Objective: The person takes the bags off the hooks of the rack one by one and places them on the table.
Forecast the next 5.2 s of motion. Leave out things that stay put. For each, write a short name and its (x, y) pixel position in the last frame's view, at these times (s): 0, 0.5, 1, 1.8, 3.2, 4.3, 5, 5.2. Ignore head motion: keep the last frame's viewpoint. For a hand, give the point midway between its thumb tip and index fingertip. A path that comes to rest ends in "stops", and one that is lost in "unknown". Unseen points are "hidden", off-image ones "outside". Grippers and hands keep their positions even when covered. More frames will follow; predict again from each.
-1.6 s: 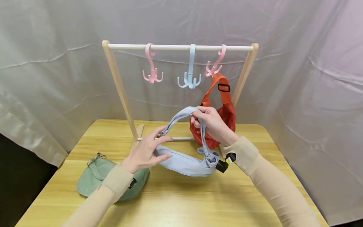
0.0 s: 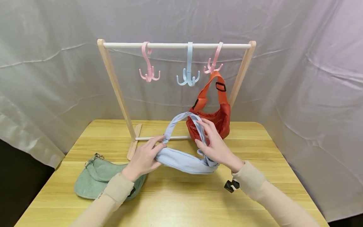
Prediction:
light blue waist bag: (185, 160) (183, 161) (182, 159) (182, 156) (187, 166) (182, 179) (180, 179) (180, 179)
left hand: (164, 152) (164, 153) (163, 152) (163, 150) (157, 157) (141, 169) stops
right hand: (197, 131) (194, 150) (197, 160) (200, 158) (212, 147) (205, 156) (209, 163) (209, 164)

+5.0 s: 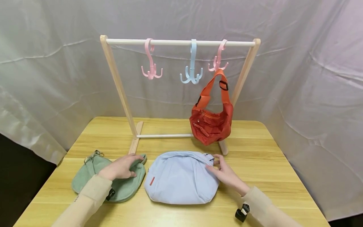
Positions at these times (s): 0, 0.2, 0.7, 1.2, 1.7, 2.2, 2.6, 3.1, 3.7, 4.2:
left hand: (142, 168) (141, 167) (141, 167) (138, 164) (140, 164) (146, 155) (154, 147) (170, 134) (188, 115) (201, 104)
right hand: (211, 161) (210, 162) (210, 161) (205, 160) (207, 162) (210, 160) (214, 158) (224, 148) (233, 133) (236, 118)

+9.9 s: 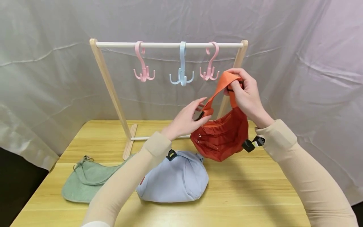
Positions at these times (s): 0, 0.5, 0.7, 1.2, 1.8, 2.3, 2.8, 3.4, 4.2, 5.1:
red waist bag with orange strap: (221, 137) (221, 140) (221, 141) (222, 146) (224, 148) (226, 146) (222, 145) (219, 150) (218, 153) (220, 158)
left hand: (209, 108) (199, 124) (200, 128) (200, 133) (199, 134) (196, 132) (194, 129) (194, 131) (194, 136) (196, 141)
right hand: (227, 76) (230, 79) (232, 80) (236, 87) (237, 97) (243, 109) (245, 126) (238, 142) (243, 142) (241, 143)

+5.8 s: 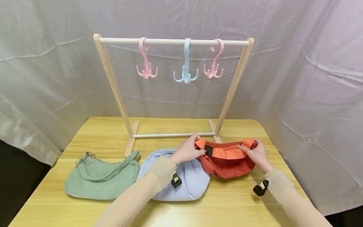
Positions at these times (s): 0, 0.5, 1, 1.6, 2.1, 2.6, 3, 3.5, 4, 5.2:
light blue waist bag: (179, 175) (179, 175) (179, 175) (179, 175) (179, 175) (174, 175) (175, 175) (171, 176) stops
red waist bag with orange strap: (226, 160) (232, 162) (232, 164) (233, 161) (233, 161) (233, 162) (235, 164) (236, 170) (237, 174) (239, 177)
left hand: (204, 147) (208, 150) (209, 150) (209, 148) (202, 154) (193, 172) (187, 175) (184, 174) stops
right hand: (244, 143) (251, 142) (250, 145) (226, 158) (223, 162) (223, 164) (224, 166) (224, 171) (225, 175) (226, 177)

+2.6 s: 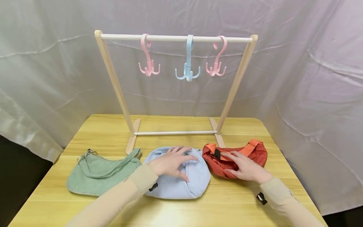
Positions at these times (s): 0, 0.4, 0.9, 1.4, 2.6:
red waist bag with orange strap: (235, 161) (237, 163) (238, 169) (239, 173) (240, 176)
left hand: (194, 170) (189, 173) (186, 172) stops
right hand: (225, 162) (226, 165) (226, 170) (226, 174) (227, 176)

